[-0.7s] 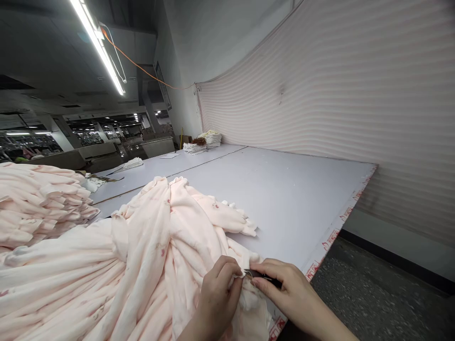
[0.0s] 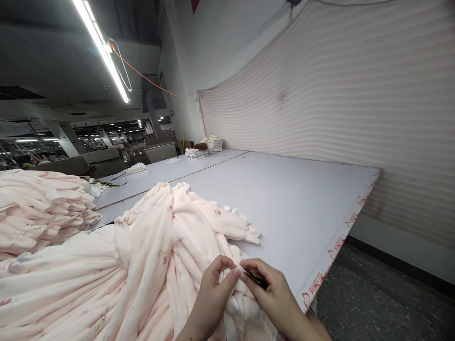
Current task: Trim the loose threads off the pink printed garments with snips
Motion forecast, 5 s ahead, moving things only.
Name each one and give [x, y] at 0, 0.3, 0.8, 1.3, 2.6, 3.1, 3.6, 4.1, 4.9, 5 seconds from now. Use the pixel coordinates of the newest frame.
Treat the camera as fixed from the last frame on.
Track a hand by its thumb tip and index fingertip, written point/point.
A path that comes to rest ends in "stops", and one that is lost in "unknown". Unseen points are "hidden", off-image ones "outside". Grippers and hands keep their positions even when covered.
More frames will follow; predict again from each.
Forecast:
black thread snips: [255, 278] [257, 274] [267, 277] [262, 277] [278, 235] [281, 261] [267, 263] stops
bundle of pink printed garments: [156, 267] [156, 268] [157, 268] [157, 268] [168, 248] [170, 248] [167, 254] [163, 257] [164, 253] [166, 251]
left hand: [239, 268]/[236, 273] [241, 274]/[242, 267] [237, 266]/[241, 267] [243, 272]/[248, 272] [254, 259]/[256, 250] [246, 260]/[253, 251] [246, 254]/[252, 258] [249, 263]/[251, 268] [247, 259]/[249, 263] [246, 257]/[248, 261]
right hand: [244, 274]/[239, 267] [249, 271]/[241, 262] [252, 273]/[247, 266] [252, 274]/[244, 269] [270, 225]/[271, 241] [270, 257]/[266, 245] [255, 260]/[253, 252] [252, 254]/[251, 260] [253, 258]/[247, 263] [252, 258]/[247, 253]

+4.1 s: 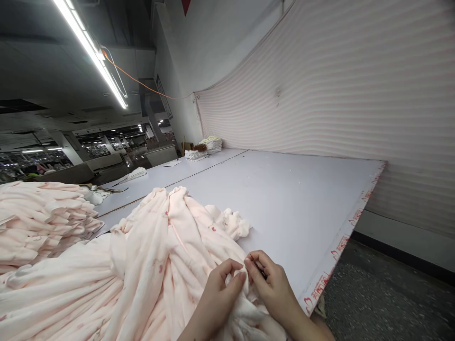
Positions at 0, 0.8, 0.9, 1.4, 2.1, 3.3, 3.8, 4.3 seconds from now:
black thread snips: [260, 271] [260, 268] [263, 269] [262, 256] [261, 260] [268, 252] [252, 220] [268, 221]
bundle of pink printed garments: [154, 269] [155, 264] [157, 263] [160, 263] [164, 259] [167, 253] [163, 252] [169, 248]
left hand: [244, 272]/[247, 276] [242, 267]/[245, 271] [241, 265]/[244, 269] [240, 258]/[241, 264] [241, 255]/[243, 263] [247, 252]/[246, 256] unknown
right hand: [247, 261]/[247, 268] [248, 266]/[243, 270] [248, 266]/[243, 260] [251, 255]/[247, 253] [250, 259]/[249, 266] [258, 248]/[254, 251] [247, 222]/[248, 223] [258, 215]/[264, 232]

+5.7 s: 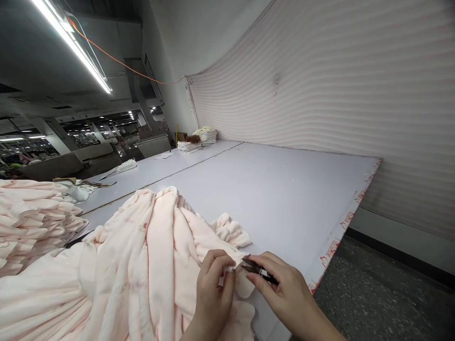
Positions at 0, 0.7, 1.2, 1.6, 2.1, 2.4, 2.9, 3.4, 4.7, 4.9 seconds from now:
black thread snips: [260, 271] [258, 267] [261, 265] [263, 269] [251, 264] [251, 259] [246, 263] [241, 254] [253, 237] [251, 255]
bundle of pink printed garments: [142, 270] [143, 270] [141, 270] [141, 271] [141, 269] [140, 270] [142, 265] [144, 261] stops
left hand: [228, 268]/[236, 268] [229, 271]/[240, 272] [229, 269]/[240, 270] [230, 271]/[239, 272] [234, 262]/[234, 255] [231, 257]/[234, 260] [231, 258]/[232, 259] [232, 256]/[232, 259] [216, 250]/[216, 248] [233, 259]/[234, 252]
right hand: [253, 271]/[245, 264] [256, 268]/[249, 259] [257, 267]/[252, 261] [254, 269]/[247, 267] [239, 258]/[234, 259] [238, 258]/[237, 258] [235, 261]/[230, 262] [240, 254]/[240, 270] [246, 239]/[247, 242] [244, 256]/[242, 258]

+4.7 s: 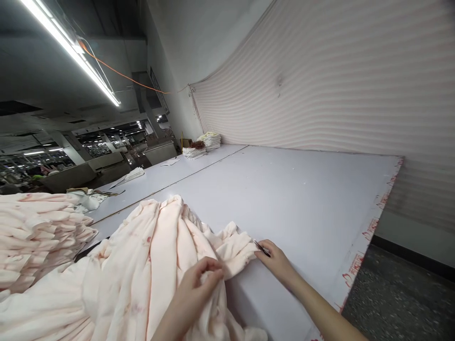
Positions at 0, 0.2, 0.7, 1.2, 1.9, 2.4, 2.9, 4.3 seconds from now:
black thread snips: [263, 250] [262, 274] [274, 265] [267, 279] [266, 291] [267, 285] [273, 295] [268, 290]
bundle of pink printed garments: [146, 276] [147, 279] [146, 281] [145, 286] [145, 294] [144, 293] [145, 291] [148, 285]
left hand: [222, 269]/[222, 265] [242, 278]/[242, 269] [227, 291]/[234, 295] [228, 291]/[235, 298] [234, 293]/[243, 305] [232, 294]/[242, 298] [231, 294]/[241, 295] [239, 288]/[248, 301]
right hand: [255, 252]/[256, 255] [254, 275]/[251, 277] [262, 262]/[258, 264] [256, 279]/[253, 279] [261, 294]/[253, 297] [258, 295]/[250, 278] [257, 295]/[255, 296] [270, 293]/[261, 282]

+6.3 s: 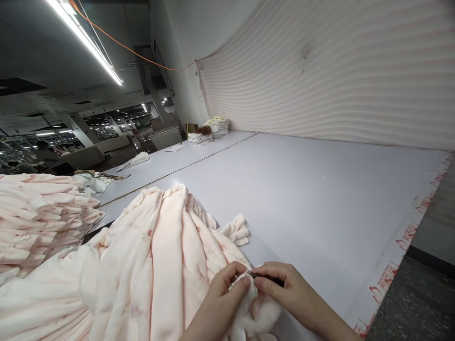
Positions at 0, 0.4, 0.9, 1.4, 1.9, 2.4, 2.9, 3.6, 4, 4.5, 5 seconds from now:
black thread snips: [267, 278] [264, 269] [254, 225] [272, 242] [280, 276] [297, 284] [289, 281] [283, 278] [271, 262] [273, 265] [261, 266]
bundle of pink printed garments: [149, 270] [151, 261] [152, 253] [153, 261] [152, 267] [151, 269] [149, 267] [148, 266] [148, 262] [145, 264] [142, 266]
left hand: [248, 276]/[251, 283] [248, 274]/[250, 284] [240, 281]/[237, 285] [240, 272]/[245, 269] [245, 279]/[257, 277] [242, 282]/[255, 288] [241, 282]/[249, 283] [241, 280]/[248, 281] [253, 265]/[251, 255] [244, 260]/[245, 260] [243, 261]/[239, 263]
right hand: [254, 279]/[245, 279] [255, 267]/[250, 276] [247, 226]/[249, 231] [259, 239]/[263, 255] [269, 278]/[265, 277] [288, 289]/[276, 275] [281, 282]/[268, 268] [277, 277]/[263, 269] [261, 257]/[256, 260] [259, 262]/[254, 262] [251, 265]/[242, 264]

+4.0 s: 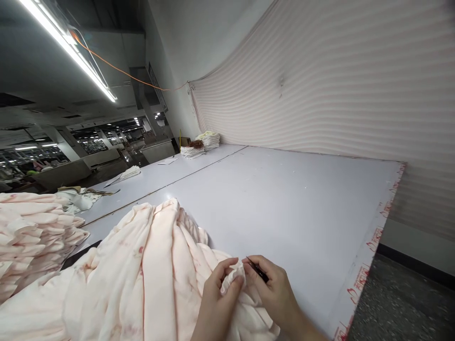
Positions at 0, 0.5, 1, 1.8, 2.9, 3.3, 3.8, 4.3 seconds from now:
black thread snips: [257, 271] [259, 273] [249, 276] [246, 268] [254, 258] [231, 280] [219, 220] [253, 281]
bundle of pink printed garments: [141, 278] [138, 281] [135, 283] [137, 282] [127, 330] outside outside outside
left hand: [241, 275]/[240, 266] [233, 270]/[234, 271] stops
right hand: [248, 267]/[244, 270] [246, 271]/[242, 272] [239, 275]/[232, 275] [234, 265]/[235, 268] [243, 259]/[245, 236] [227, 286]/[225, 259] [225, 235]/[219, 231] [237, 295]/[240, 281]

